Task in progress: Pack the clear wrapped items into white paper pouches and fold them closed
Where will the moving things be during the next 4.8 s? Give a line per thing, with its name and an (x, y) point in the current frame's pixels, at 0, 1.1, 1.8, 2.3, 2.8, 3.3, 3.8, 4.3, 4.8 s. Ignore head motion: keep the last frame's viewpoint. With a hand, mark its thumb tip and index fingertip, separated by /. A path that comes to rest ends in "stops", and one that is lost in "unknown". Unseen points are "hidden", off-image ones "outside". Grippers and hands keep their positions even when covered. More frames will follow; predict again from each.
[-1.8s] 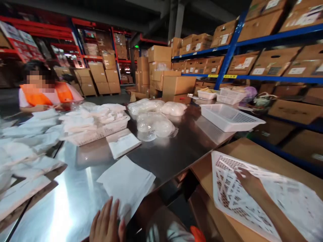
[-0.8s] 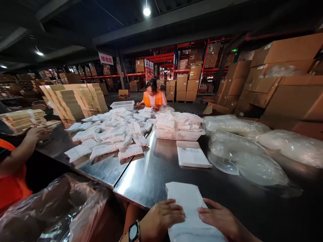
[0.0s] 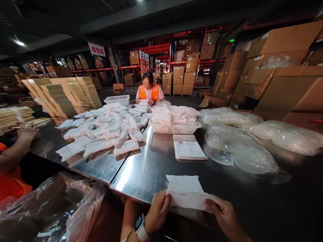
white paper pouch: (187, 195) (193, 196) (186, 194) (130, 124) stops
white paper pouch: hidden hidden hidden hidden (189, 150) (185, 150) (172, 174) stops
clear round plastic item: hidden hidden hidden hidden hidden (236, 152) (231, 154) (233, 153) (228, 156)
left hand: (170, 192)/(176, 200) (177, 191)/(181, 181) (183, 203)/(186, 195) (146, 140)/(148, 132) unknown
right hand: (206, 197)/(201, 204) (200, 184)/(205, 197) (195, 202)/(193, 183) (246, 171)/(243, 163) (246, 163)/(242, 155) (236, 158)/(238, 148) (230, 160)/(227, 160) (235, 158)/(232, 157) (230, 162)/(226, 162)

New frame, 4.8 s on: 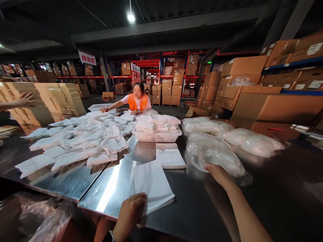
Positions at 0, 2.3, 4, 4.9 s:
white paper pouch: (152, 186) (158, 186) (166, 200) (160, 196)
left hand: (140, 202)/(146, 208) (140, 203)/(137, 187) (149, 209)/(162, 204) (142, 192)/(146, 203)
right hand: (206, 167)/(203, 167) (144, 204)/(144, 206) (211, 216)/(204, 206) (173, 193)/(173, 205)

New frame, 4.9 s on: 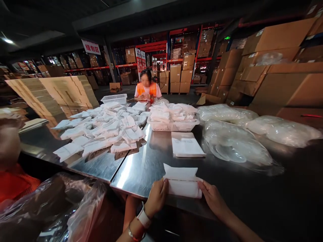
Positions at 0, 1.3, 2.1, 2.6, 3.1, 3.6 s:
white paper pouch: (182, 182) (178, 163) (152, 131) (130, 136) stops
white paper pouch: hidden hidden hidden (189, 147) (184, 149) (173, 177)
clear round plastic item: hidden hidden hidden (220, 148) (217, 150) (210, 147)
left hand: (167, 178)/(170, 188) (173, 165)/(170, 160) (156, 141)/(156, 137) (185, 152)/(186, 154) (180, 156)/(183, 156) (170, 192)/(175, 196)
right hand: (197, 180)/(197, 191) (179, 158)/(179, 162) (213, 154)/(212, 155) (219, 155)/(215, 153) (217, 154)/(217, 152) (210, 151)/(214, 152)

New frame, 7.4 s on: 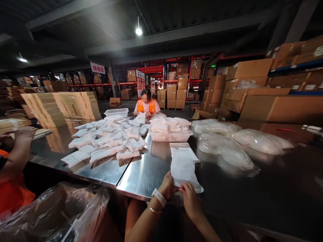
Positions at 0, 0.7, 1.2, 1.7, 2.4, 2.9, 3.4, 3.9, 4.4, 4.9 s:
white paper pouch: (185, 171) (185, 170) (189, 183) (195, 200) (190, 206) (204, 213) (206, 190) (212, 199) (214, 196) (211, 195)
right hand: (186, 186)/(182, 190) (178, 182)/(175, 186) unknown

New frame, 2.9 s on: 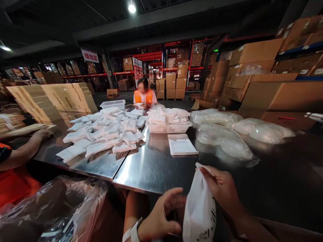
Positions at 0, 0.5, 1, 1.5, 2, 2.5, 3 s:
white paper pouch: (200, 207) (203, 180) (209, 189) (211, 185) (208, 183) (196, 178) (194, 166)
right hand: (199, 168)/(196, 176) (219, 198)/(208, 193) (224, 201)/(212, 197) (227, 189)/(226, 203) (221, 179)/(229, 195) (214, 180)/(207, 170) (208, 180)/(207, 177)

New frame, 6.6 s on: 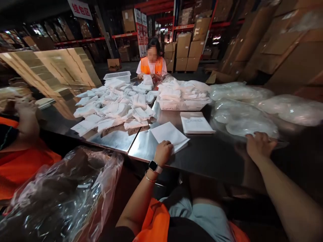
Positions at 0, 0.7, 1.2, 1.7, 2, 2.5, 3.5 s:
white paper pouch: (170, 136) (171, 139) (191, 154) (209, 159) (202, 154) (192, 149) (203, 151)
clear round plastic item: hidden hidden hidden (252, 161) (256, 163) (235, 139) (205, 172)
clear round plastic item: hidden hidden hidden (255, 155) (236, 151) (236, 151) hidden
left hand: (171, 148)/(173, 149) (171, 152)/(171, 149) (186, 160)/(191, 159) (200, 169)/(204, 171) (194, 162)/(201, 164) (185, 158)/(187, 154) (195, 162)/(202, 162)
right hand: (249, 138)/(245, 138) (247, 139)/(245, 135) (254, 137)/(256, 138) (253, 154)/(255, 163) (248, 169)/(244, 166) (246, 150)/(237, 151) (216, 177)/(206, 173)

